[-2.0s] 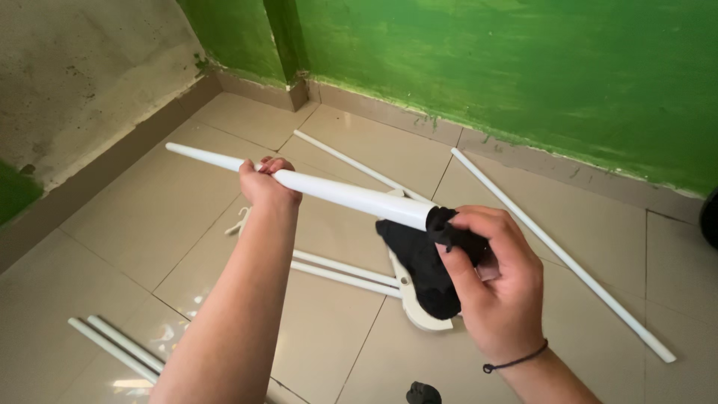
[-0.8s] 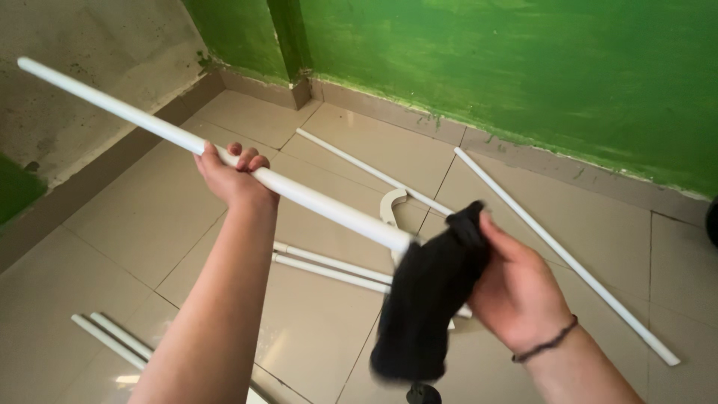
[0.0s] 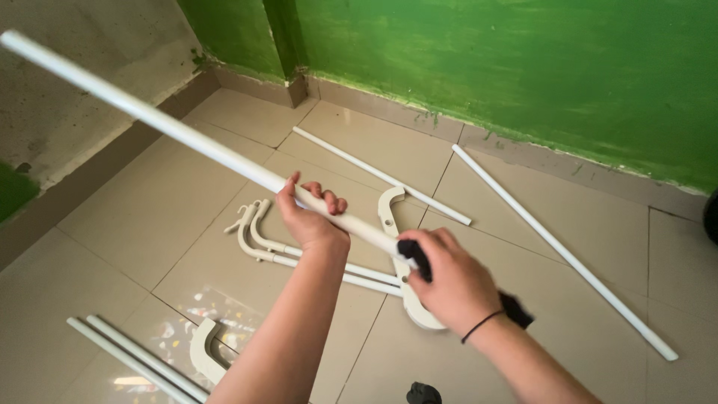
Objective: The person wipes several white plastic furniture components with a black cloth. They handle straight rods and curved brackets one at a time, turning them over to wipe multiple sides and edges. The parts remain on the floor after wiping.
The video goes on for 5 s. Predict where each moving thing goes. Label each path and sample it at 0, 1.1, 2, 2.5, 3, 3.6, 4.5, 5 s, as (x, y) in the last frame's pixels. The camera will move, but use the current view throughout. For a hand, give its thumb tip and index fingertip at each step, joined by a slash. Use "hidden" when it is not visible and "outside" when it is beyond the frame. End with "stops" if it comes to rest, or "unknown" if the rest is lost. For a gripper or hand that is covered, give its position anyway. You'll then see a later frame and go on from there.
black cloth: (432, 267) (486, 263) (526, 328) (460, 324) (416, 353) (396, 394) outside outside
straight white rod: (241, 166) (370, 255) (314, 277) (282, 292) (264, 351) (272, 364) (226, 395) (223, 400)
left hand: (288, 181)/(296, 174) (255, 242)/(265, 255) (245, 243)/(249, 249) (288, 336)/(288, 324) outside/(282, 392) outside outside outside
right hand: (409, 274)/(405, 242) (424, 262)/(401, 242) (515, 342)/(516, 335) (454, 335)/(451, 314) (419, 365)/(412, 354) outside/(393, 394) outside outside

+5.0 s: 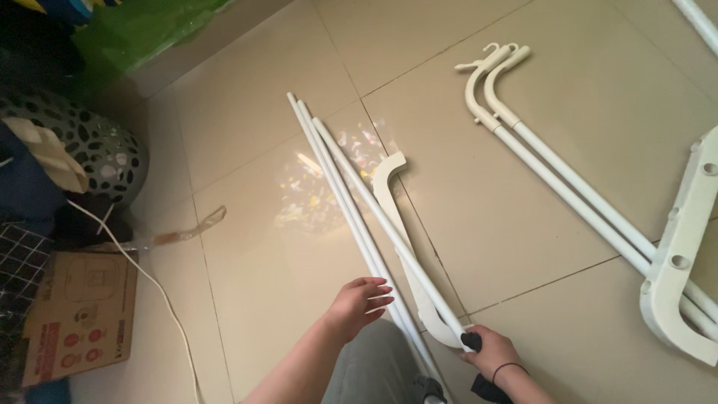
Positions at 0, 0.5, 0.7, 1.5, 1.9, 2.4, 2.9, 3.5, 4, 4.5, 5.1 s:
black cloth: (477, 350) (511, 356) (533, 357) outside outside outside outside outside outside outside outside
curved white bracket with round sockets: (689, 224) (689, 224) (689, 224) (689, 224) (689, 224) (689, 224) (717, 210) outside outside outside outside
left hand: (377, 288)/(382, 282) (407, 287)/(410, 282) (427, 284)/(431, 281) (633, 302)/(626, 265) (717, 347)/(710, 308) (684, 356)/outside (662, 330)/(700, 316) (686, 353)/(716, 350) (707, 392)/outside (653, 349)/(702, 367) outside/(688, 252)
right hand: (463, 357)/(467, 333) (510, 336)/(507, 323) (534, 333)/(531, 321) outside outside outside outside outside outside outside outside

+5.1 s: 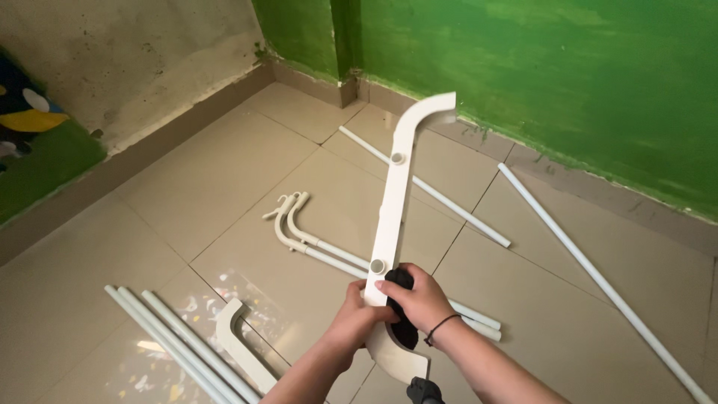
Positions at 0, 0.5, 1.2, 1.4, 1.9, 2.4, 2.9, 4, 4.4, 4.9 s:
black cloth: (401, 309) (426, 312) (370, 274) (390, 258) (462, 222) (410, 248) (460, 209) (447, 229) (489, 244) (464, 185)
curved white bracket with round sockets: (390, 213) (408, 207) (439, 225) (441, 214) (448, 240) (460, 226) (467, 238) (471, 241) (458, 258) (471, 169)
left hand: (390, 314)/(376, 288) (380, 302)/(374, 282) (398, 318)/(396, 290) (399, 305)/(394, 271) (393, 333)/(391, 307) (402, 327)/(395, 297) (401, 332)/(395, 301) (404, 333)/(398, 301) (388, 321)/(393, 291) (401, 209)/(409, 186)
right hand: (380, 283)/(391, 275) (404, 254)/(420, 244) (396, 272)/(372, 259) (408, 252)/(383, 238) (488, 204)/(454, 183) (404, 273)/(395, 237) (466, 219)/(455, 196) (453, 231)/(455, 218) (479, 214)/(487, 209) (463, 168)/(454, 148)

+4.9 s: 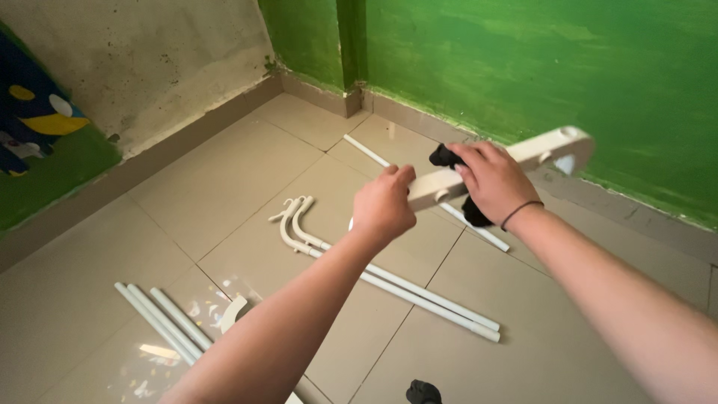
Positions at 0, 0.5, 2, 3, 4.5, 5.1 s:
black cloth: (462, 185) (411, 164) (500, 198) (543, 222) (560, 186) (486, 192)
curved white bracket with round sockets: (471, 174) (464, 140) (527, 204) (495, 183) (524, 152) (535, 153)
left hand: (402, 207)/(410, 185) (398, 188)/(392, 166) (423, 229)/(434, 205) (425, 177)/(450, 151) (427, 166)/(441, 149) (446, 166)/(459, 147)
right hand: (461, 168)/(453, 150) (425, 184)/(412, 145) (503, 223)/(507, 188) (535, 210)/(559, 172) (569, 164)/(577, 128) (505, 169)/(522, 134)

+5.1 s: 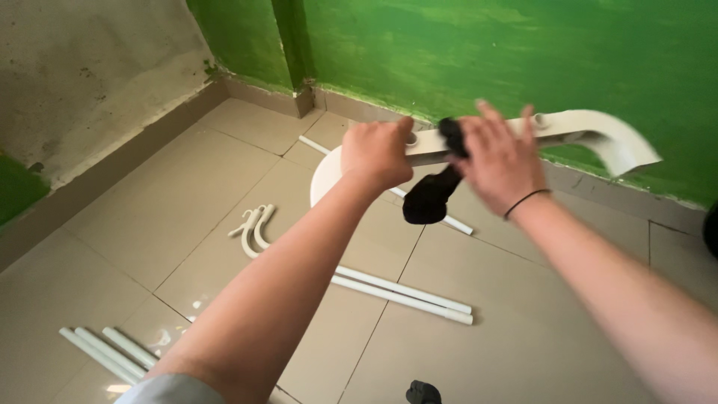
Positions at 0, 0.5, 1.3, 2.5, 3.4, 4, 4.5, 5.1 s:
black cloth: (438, 180) (433, 169) (565, 172) (481, 189) (504, 219) (504, 233) stops
curved white bracket with round sockets: (477, 137) (478, 135) (440, 149) (458, 165) (491, 185) (532, 199) (524, 190) (520, 197)
left hand: (396, 158)/(407, 139) (402, 161)/(406, 140) (365, 174)/(373, 156) (400, 199)/(395, 169) (411, 200)/(420, 182) (423, 222)/(430, 186) (434, 231)/(441, 205) (448, 229)/(452, 211)
right hand: (453, 156)/(464, 120) (447, 176)/(443, 128) (596, 137)/(600, 132) (499, 171)/(491, 136) (510, 210)/(519, 165) (504, 217)/(493, 181) (504, 211)/(510, 170) (514, 156)/(510, 161)

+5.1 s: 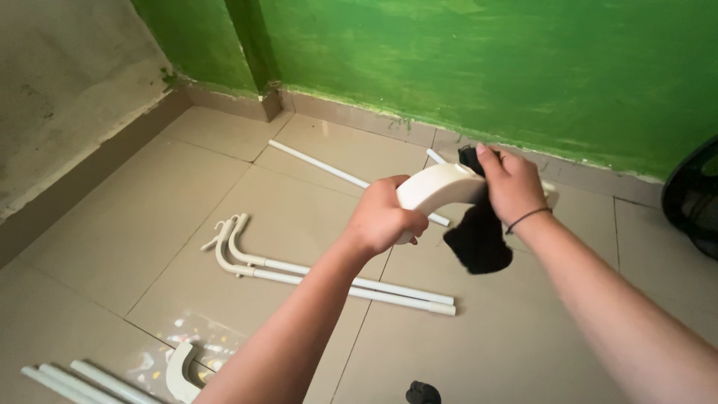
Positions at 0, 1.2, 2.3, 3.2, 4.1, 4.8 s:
black cloth: (479, 222) (396, 191) (424, 153) (418, 181) (366, 174) (368, 184)
curved white bracket with round sockets: (485, 183) (460, 165) (400, 162) (407, 155) (369, 153) (377, 167)
left hand: (419, 223)/(422, 203) (348, 147)/(411, 154) (409, 160)/(441, 159) (398, 157)/(439, 167) (358, 175)/(383, 165) (369, 195)/(388, 183)
right hand: (476, 141)/(474, 146) (391, 196)/(387, 181) (427, 167)/(420, 144) (423, 203)/(424, 169) (370, 201)/(368, 161) (376, 205)/(372, 168)

